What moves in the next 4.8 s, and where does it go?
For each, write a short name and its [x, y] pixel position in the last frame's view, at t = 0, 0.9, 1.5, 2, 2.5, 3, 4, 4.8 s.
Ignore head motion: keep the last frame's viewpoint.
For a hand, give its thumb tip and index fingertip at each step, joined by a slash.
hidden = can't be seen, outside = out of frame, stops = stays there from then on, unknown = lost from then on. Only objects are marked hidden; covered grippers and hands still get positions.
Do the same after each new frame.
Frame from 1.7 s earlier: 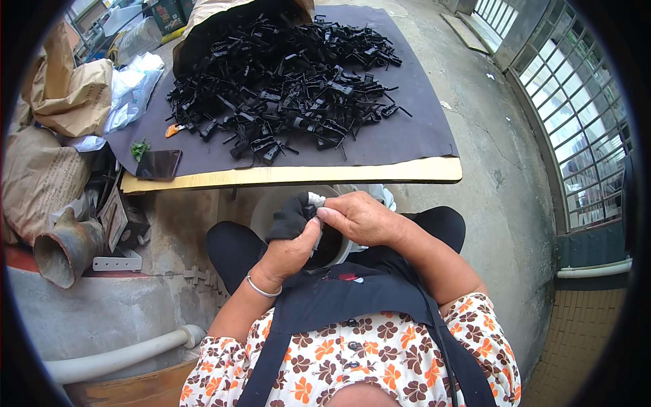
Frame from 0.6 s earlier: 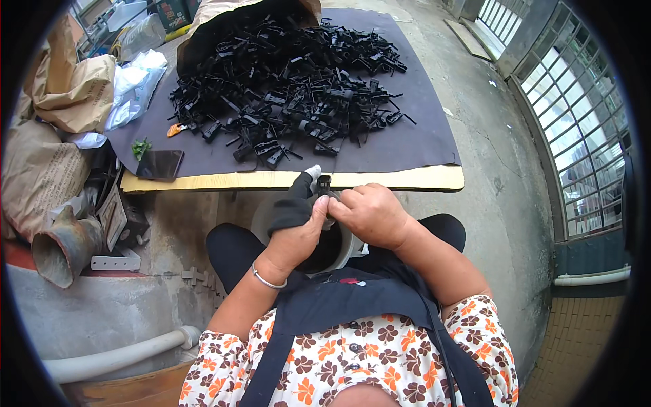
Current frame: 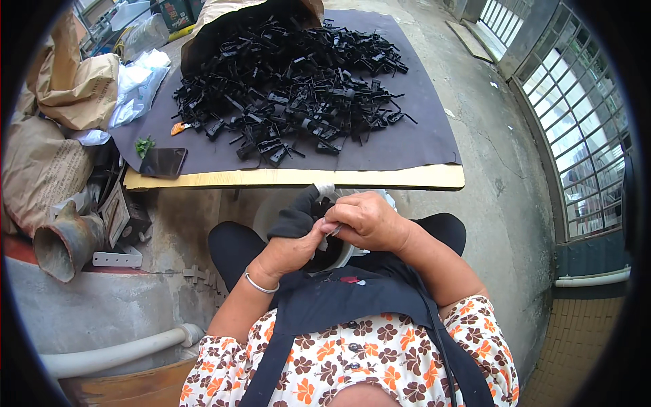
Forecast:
black plastic part with thin stems: [322, 207] [310, 205] [304, 203] [317, 214] hidden hidden hidden hidden
black plastic part with thin stems: [328, 149] [328, 149] [328, 149] [328, 149] [328, 149] [333, 163] [319, 204] [303, 195]
left hand: [330, 215]/[331, 196] [324, 218]/[327, 202] [306, 209]/[305, 188] [320, 223]/[326, 207] [315, 219]/[318, 204] [310, 196]/[311, 180] [322, 210]/[323, 189] [306, 203]/[311, 184]
right hand: [326, 228]/[334, 220] [326, 212]/[331, 219] [336, 221]/[332, 214] [325, 221]/[333, 222] [313, 212]/[319, 228] [340, 170]/[347, 166] [327, 209]/[337, 214] [328, 224]/[327, 216]

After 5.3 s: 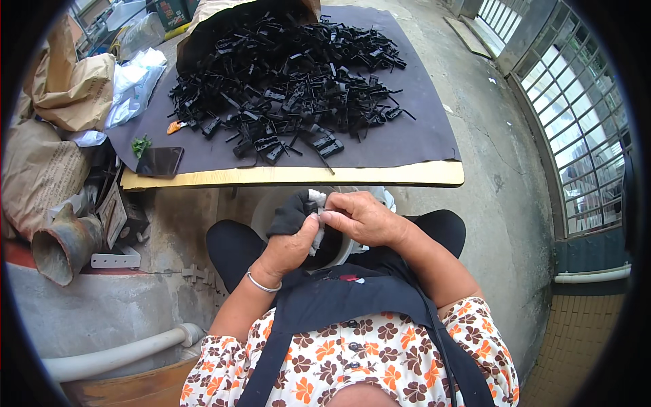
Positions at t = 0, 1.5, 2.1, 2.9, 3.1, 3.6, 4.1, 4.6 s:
black plastic part with thin stems: [329, 147] [327, 143] [318, 144] [315, 197] [311, 195] [302, 190] [293, 186] [310, 202]
left hand: [315, 217]/[322, 203] [312, 199]/[319, 189] [309, 198]/[318, 191] [314, 190]/[318, 172] [321, 205]/[326, 187] [316, 204]/[319, 186] [300, 193]/[302, 171] [311, 208]/[314, 194]
right hand: [323, 217]/[330, 217] [326, 159]/[333, 158] [322, 158]/[326, 152] [312, 212]/[323, 201] [315, 192]/[328, 196] [316, 197]/[324, 208] [327, 209]/[326, 203] [321, 210]/[327, 209]

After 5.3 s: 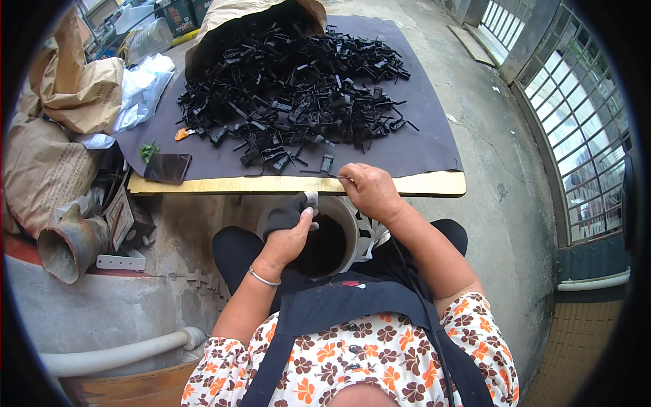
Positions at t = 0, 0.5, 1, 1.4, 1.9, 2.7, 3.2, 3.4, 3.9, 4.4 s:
black plastic part with thin stems: [327, 165] [321, 203] [330, 205] [317, 203] [302, 199] hidden hidden hidden hidden hidden
black plastic part with thin stems: hidden hidden hidden hidden hidden [279, 163] [286, 166] [301, 180] [293, 209] hidden
black plastic part with thin stems: hidden hidden hidden hidden hidden [272, 157] [272, 157] [284, 166] stops
left hand: [312, 211]/[314, 197] [321, 209]/[325, 188] [327, 219]/[328, 193] [325, 219]/[328, 197] [309, 205]/[309, 185] [310, 218]/[315, 209] [295, 215]/[293, 200] [283, 208]/[281, 188] [306, 214]/[308, 199] [312, 232]/[321, 210]
right hand: [343, 178]/[347, 174] [321, 214]/[333, 207] [325, 210]/[337, 215] [324, 211]/[334, 219] [334, 220]/[329, 214] [310, 215]/[319, 222] [305, 164]/[310, 161] [334, 175]/[335, 171] [329, 224]/[328, 212] [309, 212]/[320, 209]

